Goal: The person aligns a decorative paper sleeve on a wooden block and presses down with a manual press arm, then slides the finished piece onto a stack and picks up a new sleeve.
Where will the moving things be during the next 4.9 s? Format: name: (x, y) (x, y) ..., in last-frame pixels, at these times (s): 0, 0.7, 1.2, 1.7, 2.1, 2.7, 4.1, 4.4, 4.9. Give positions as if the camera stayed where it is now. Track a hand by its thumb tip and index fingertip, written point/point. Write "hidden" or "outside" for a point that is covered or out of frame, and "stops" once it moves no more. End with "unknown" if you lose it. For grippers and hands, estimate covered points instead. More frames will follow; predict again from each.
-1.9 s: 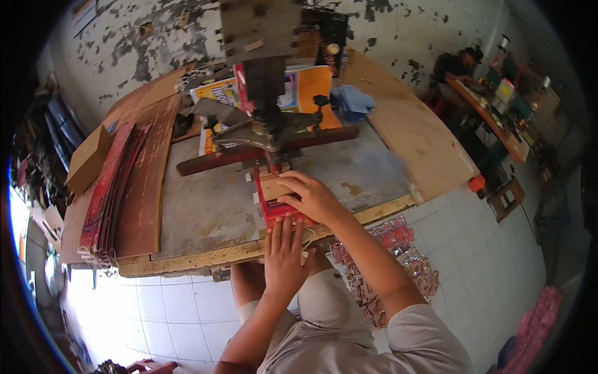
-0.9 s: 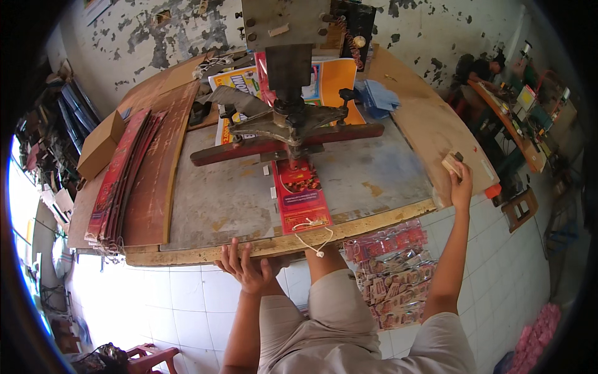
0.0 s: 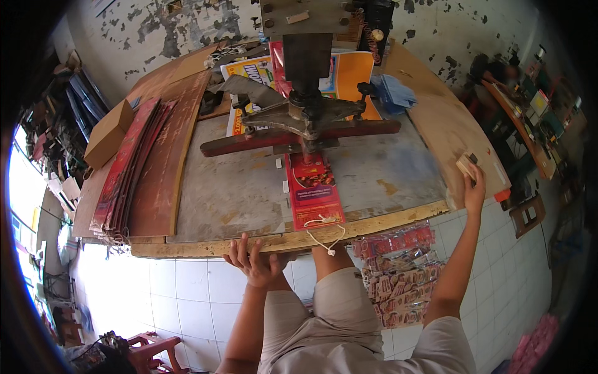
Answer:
long red printed paper sleeve: (310, 170) (310, 170) (308, 164) (309, 153) (365, 152) (498, 262) hidden hidden hidden
long red printed paper sleeve: (122, 159) (122, 159) (122, 159) (122, 159) (122, 159) (122, 159) (117, 166) (115, 170) (244, 262)
left hand: (272, 254)/(256, 241) (274, 253)/(260, 241) (275, 248)/(264, 234) (275, 246)/(264, 232) (277, 244)/(266, 230) (170, 238)/(152, 230) (92, 226)/(90, 221) (111, 235)/(108, 229) (258, 328)/(257, 319)
right hand: (467, 173)/(471, 163) (445, 178)/(452, 165) (313, 228)/(314, 196) (325, 223)/(316, 200) (430, 218)/(415, 203) unknown

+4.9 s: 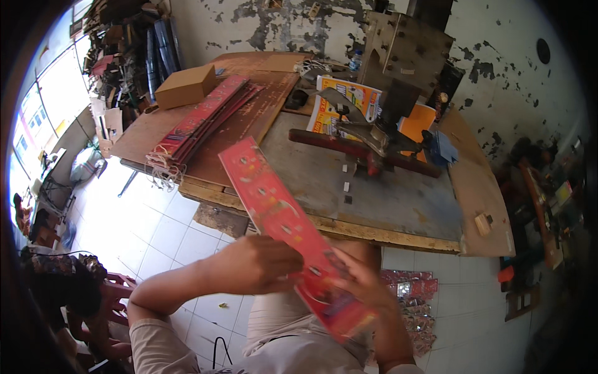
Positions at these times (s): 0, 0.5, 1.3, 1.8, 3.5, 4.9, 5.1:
wooden block: (483, 223) (483, 223) (483, 223) (483, 223) (483, 223) (472, 218) (411, 222)
long red printed paper sleeve: (292, 234) (404, 272) (361, 255) (361, 255) hidden (362, 254) (362, 254)
left hand: (297, 283)/(301, 274) (334, 230)/(334, 223) (350, 225)/(354, 202) (350, 225)/(352, 201) unknown
right hand: (335, 282)/(334, 245) (421, 322)/(428, 296) (373, 302)/(384, 279) (377, 235)/(383, 215) unknown

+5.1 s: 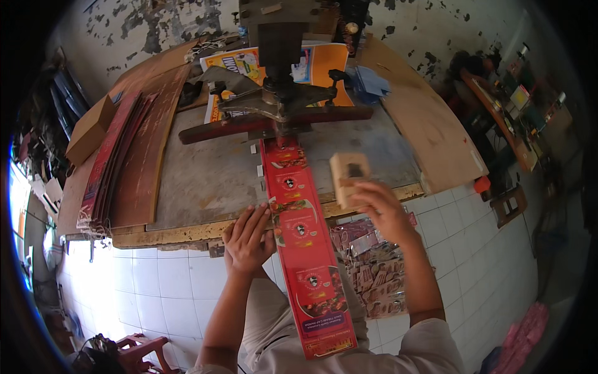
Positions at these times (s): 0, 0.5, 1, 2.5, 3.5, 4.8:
wooden block: (351, 180) (345, 184) (345, 184) (345, 184) (344, 184) (284, 159)
small clear plastic piece: hidden (378, 157) (403, 143) (344, 173) (343, 174) hidden
left hand: (266, 228)/(266, 210) (266, 228)/(266, 210) (268, 229)/(269, 210) (267, 229)/(268, 212) (269, 236)/(270, 210) (274, 232)/(282, 203)
right hand: (360, 208)/(357, 195) (370, 160)/(370, 148) (392, 137)/(392, 133) (349, 172)/(342, 141) (351, 215)/(351, 196) (288, 173)/(286, 156)

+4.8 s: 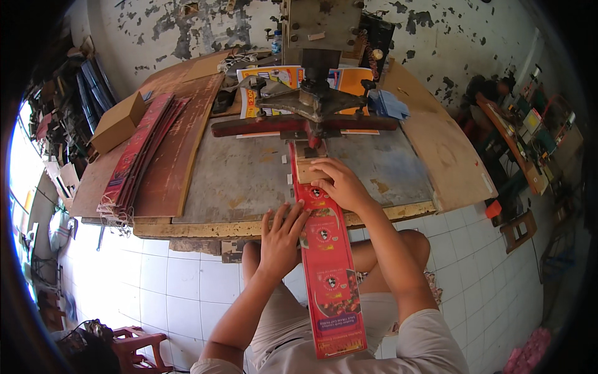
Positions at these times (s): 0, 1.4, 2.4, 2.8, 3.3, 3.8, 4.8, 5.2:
wooden block: (312, 170) (313, 170) (452, 177) stops
long red printed paper sleeve: (325, 246) (325, 247) (326, 247) (326, 247) (326, 247) (326, 247) (328, 242) (321, 209)
left hand: (296, 237)/(307, 210) (297, 238)/(306, 210) (294, 241)/(294, 225) (292, 243)/(292, 227) (295, 246)/(290, 228) (294, 244)/(292, 228) (294, 243)/(294, 223) (307, 233)/(305, 211)
right hand: (314, 184)/(313, 168) (316, 183)/(315, 168) (452, 183)/(456, 177) (398, 218)/(395, 202) (398, 219)/(395, 203) (393, 221)/(394, 208) (350, 277)/(357, 250) (340, 230)/(344, 209)

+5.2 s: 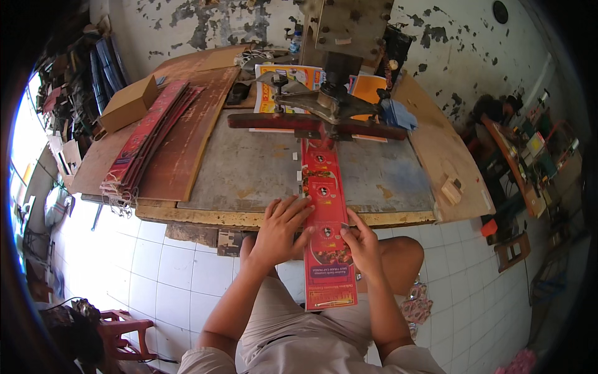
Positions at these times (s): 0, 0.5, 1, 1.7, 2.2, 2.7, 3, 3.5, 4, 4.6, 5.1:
wooden block: (451, 191) (451, 191) (451, 191) (451, 191) (451, 191) (451, 191) (448, 185) (433, 181) (376, 201) stops
left hand: (310, 229)/(310, 207) (308, 232)/(309, 208) (305, 233)/(308, 209) (303, 234)/(307, 209) (303, 234)/(308, 208) (303, 235)/(308, 209) (299, 234)/(305, 211) (294, 236)/(299, 216) (294, 235)/(300, 214) (291, 235)/(296, 215) (288, 236)/(295, 213)
right hand: (342, 229)/(347, 210) (344, 212)/(344, 196) (341, 215)/(343, 197) (342, 215)/(343, 196) (341, 214)/(343, 197) (346, 215)/(347, 196) (441, 191)/(449, 178) (428, 199)/(432, 186) (406, 191)/(407, 182) (403, 182)/(401, 177) (404, 185)/(402, 180)

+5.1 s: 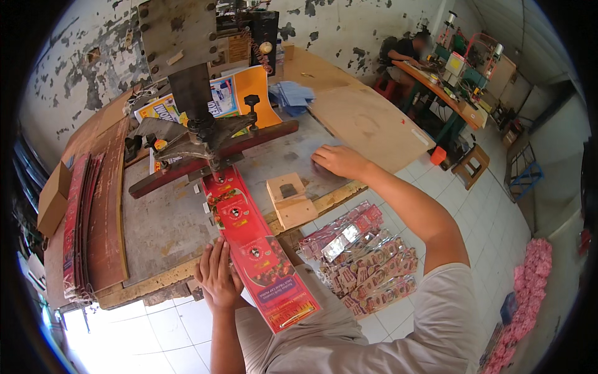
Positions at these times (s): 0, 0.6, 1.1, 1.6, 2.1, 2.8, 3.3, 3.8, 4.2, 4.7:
small clear plastic piece: (322, 168) (321, 170) (324, 168) (327, 168) (310, 157) (348, 118) (351, 116) (289, 189) stops
right hand: (323, 164)/(318, 160) (321, 162)/(319, 162) (324, 161)/(320, 160) (324, 162)/(320, 159) (321, 139)/(319, 135) (362, 112)/(362, 112) (356, 112)/(353, 107) (297, 182)/(276, 171) (306, 180)/(284, 171) (308, 189)/(286, 175)

